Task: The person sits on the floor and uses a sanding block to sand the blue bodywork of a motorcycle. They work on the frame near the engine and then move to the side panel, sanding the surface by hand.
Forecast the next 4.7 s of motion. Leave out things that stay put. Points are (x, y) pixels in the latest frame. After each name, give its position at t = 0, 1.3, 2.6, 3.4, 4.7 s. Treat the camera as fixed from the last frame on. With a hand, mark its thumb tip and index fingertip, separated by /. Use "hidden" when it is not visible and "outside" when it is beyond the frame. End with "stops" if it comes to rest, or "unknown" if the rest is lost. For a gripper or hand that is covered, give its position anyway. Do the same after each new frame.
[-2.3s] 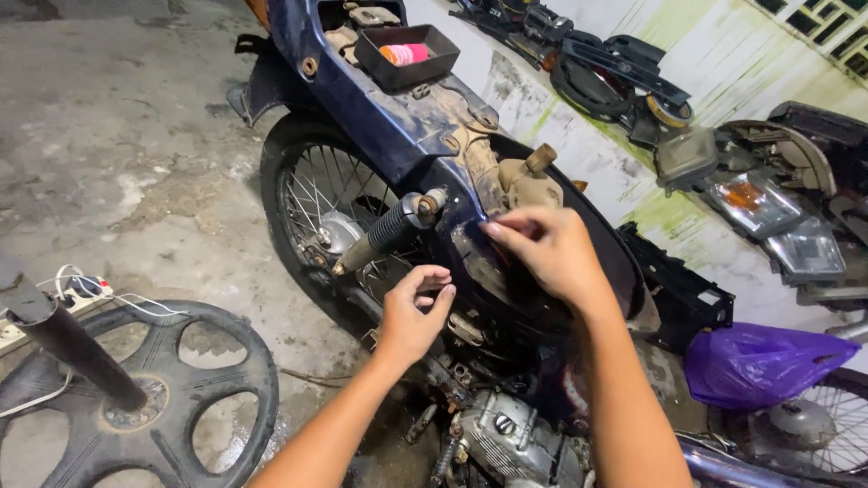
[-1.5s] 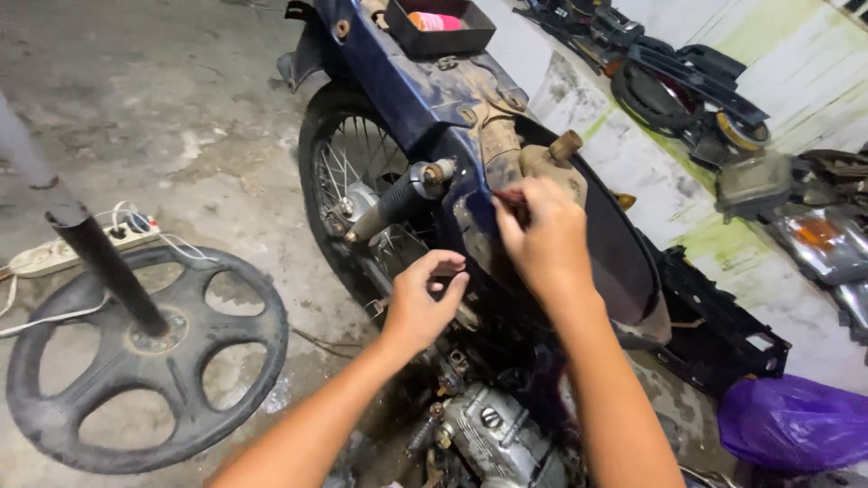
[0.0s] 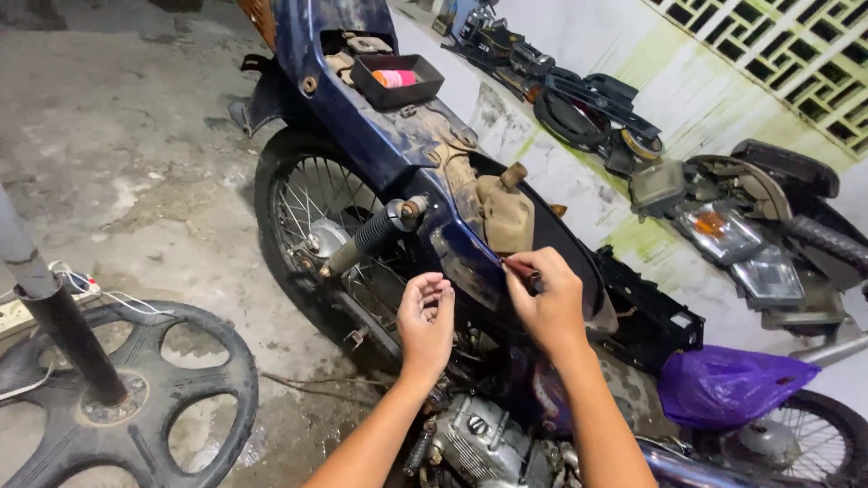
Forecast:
reddish-brown folded sandpaper: (523, 275) (484, 233) (468, 224) (505, 260) (500, 244)
right hand: (504, 263)/(505, 261) (476, 236)/(472, 227) (464, 224)/(461, 216) (489, 246)/(486, 243) (479, 250)/(484, 249)

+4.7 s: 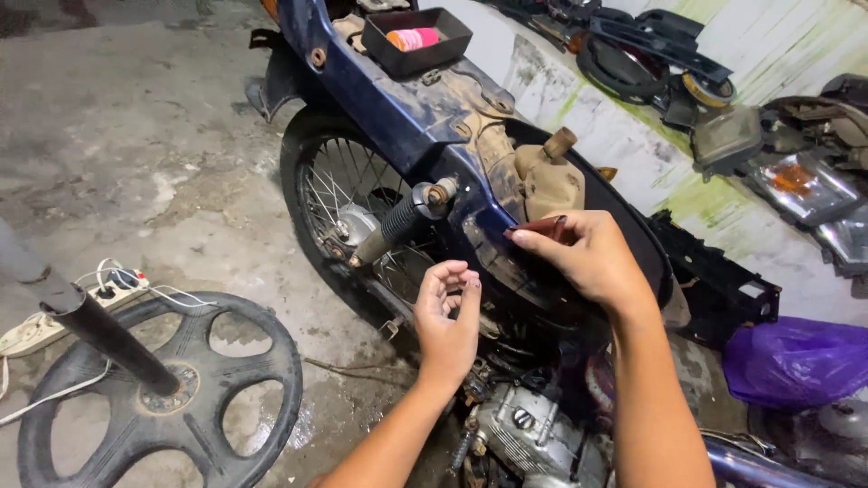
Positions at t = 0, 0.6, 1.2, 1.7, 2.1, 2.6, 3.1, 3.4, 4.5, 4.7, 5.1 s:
reddish-brown folded sandpaper: (540, 229) (513, 191) (516, 198) (634, 314) (620, 305) (627, 307) (560, 257) (593, 272) (554, 237) (513, 215) (561, 231)
left hand: (473, 279)/(464, 268) (478, 284)/(470, 272) (476, 283)/(466, 270) (474, 283)/(466, 271) (480, 284)/(474, 273) (477, 282)/(470, 269) (483, 288)/(476, 275) (485, 291)/(477, 278) (486, 288)/(480, 277) (522, 296)/(525, 275) (544, 287)/(572, 238)
right hand: (515, 237)/(521, 236) (489, 207)/(502, 215) (490, 210)/(501, 215) (616, 310)/(618, 297) (605, 298)/(605, 291) (614, 301)/(608, 295) (563, 265)/(553, 257) (571, 275)/(572, 266) (526, 255)/(532, 245) (501, 232)/(521, 230) (559, 261)/(573, 237)

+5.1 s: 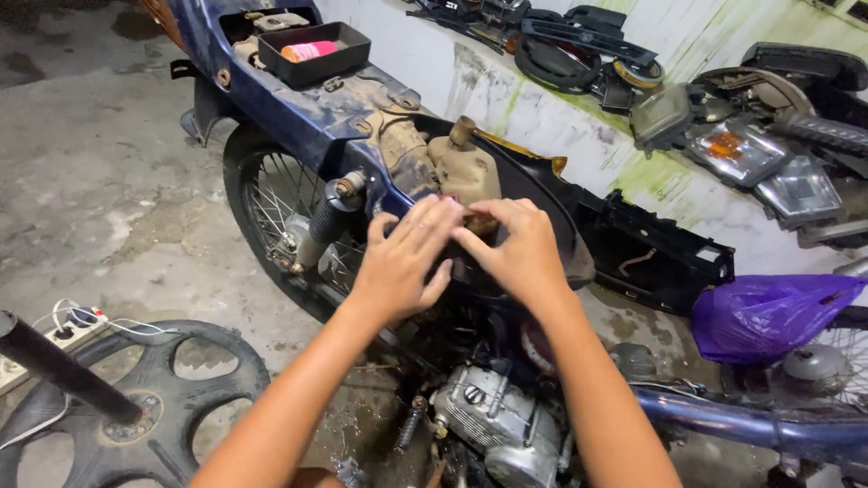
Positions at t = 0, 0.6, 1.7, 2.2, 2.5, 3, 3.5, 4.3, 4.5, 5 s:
reddish-brown folded sandpaper: (454, 206) (446, 207) (496, 233) (546, 264) (448, 211) (445, 208) (413, 189) (470, 226) (418, 191) (467, 229)
left hand: (449, 260)/(460, 210) (473, 272)/(453, 212) (525, 314)/(505, 244) (555, 339)/(544, 267) (488, 283)/(464, 219) (484, 282)/(459, 216) (466, 262)/(429, 199) (499, 303)/(469, 228) (473, 268)/(434, 200) (489, 292)/(458, 218)
right hand: (458, 234)/(468, 211) (577, 257)/(564, 242) (580, 265)/(571, 243) (576, 262)/(567, 242) (579, 264)/(569, 243) stops

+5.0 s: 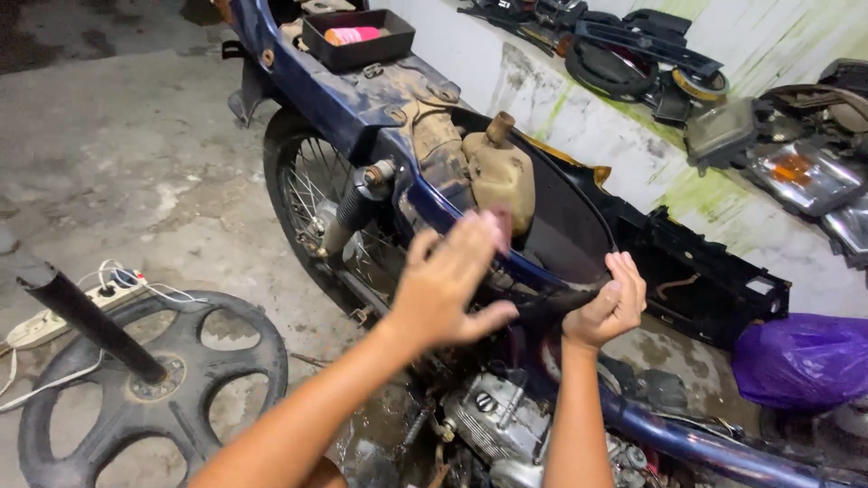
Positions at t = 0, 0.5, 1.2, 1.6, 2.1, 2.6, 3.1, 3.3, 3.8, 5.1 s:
reddish-brown folded sandpaper: (496, 226) (454, 187) (437, 178) hidden hidden hidden (443, 180) hidden hidden (522, 243)
left hand: (512, 295)/(488, 213) (500, 276)/(468, 200) (451, 218)/(448, 176) (515, 263)/(533, 251) (501, 251)/(516, 237) (482, 230)/(488, 215) (441, 199)/(453, 181) (504, 254)/(520, 237) (531, 273)/(553, 258) (511, 257)/(537, 242)

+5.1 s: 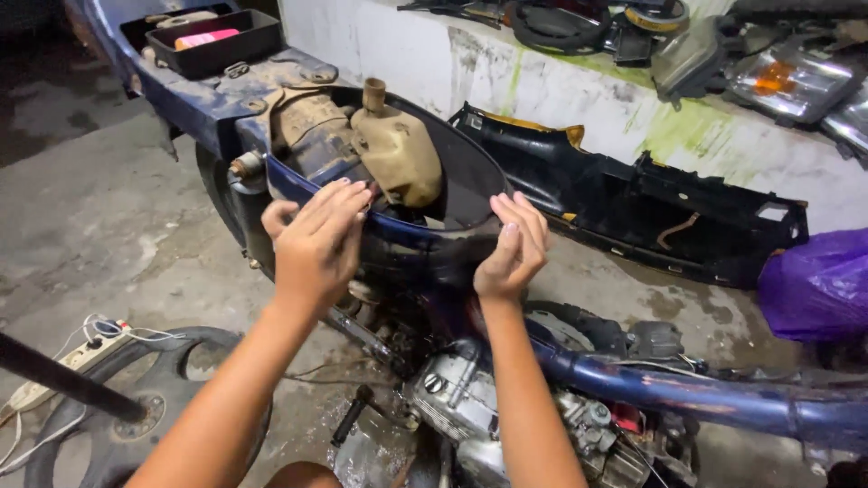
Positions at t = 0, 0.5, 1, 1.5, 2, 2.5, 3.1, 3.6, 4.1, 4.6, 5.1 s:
reddish-brown folded sandpaper: (368, 199) (397, 208) (425, 217) (453, 226) (454, 225) (457, 233) (436, 225) (464, 222) (436, 236) (421, 224) (406, 213)
left hand: (364, 217)/(381, 194) (416, 234)/(433, 220) (442, 240)/(456, 227) (446, 240)/(461, 225) (456, 239)/(465, 227) (446, 245)/(459, 235) (431, 243)/(436, 230) (459, 242)/(467, 229) (431, 247)/(439, 237) (404, 240)/(415, 231) (393, 232)/(405, 222)
right hand: (514, 221)/(490, 198) (533, 228)/(494, 197) (529, 226)/(494, 197) (526, 225)/(493, 197) stops

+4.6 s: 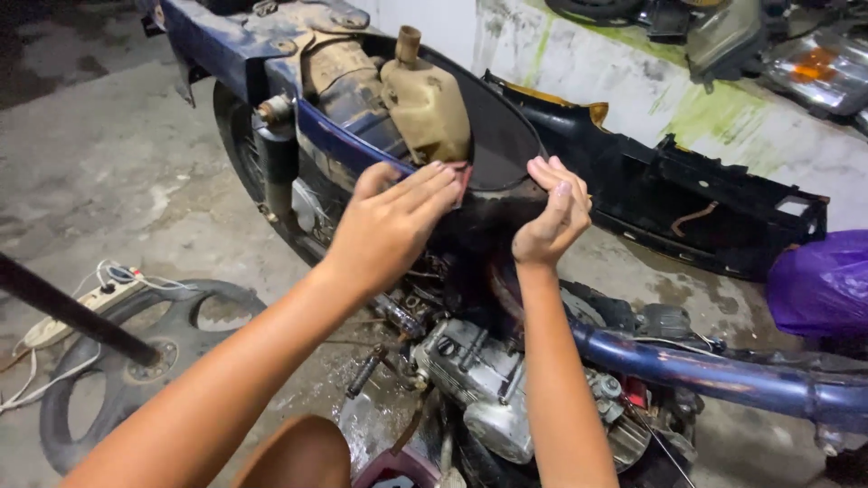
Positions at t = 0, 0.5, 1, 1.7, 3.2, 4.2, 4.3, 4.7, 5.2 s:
reddish-brown folded sandpaper: (458, 180) (443, 169) (460, 193) (456, 162) (404, 146) (435, 167) (479, 168) (420, 157) (415, 161)
left hand: (441, 196)/(451, 188) (428, 188)/(440, 178) (435, 193)/(454, 179) (438, 202)/(461, 188) (396, 179)/(414, 165) (428, 190)/(443, 180) (466, 193)/(481, 183) (413, 186)/(431, 175) (409, 178)/(423, 168)

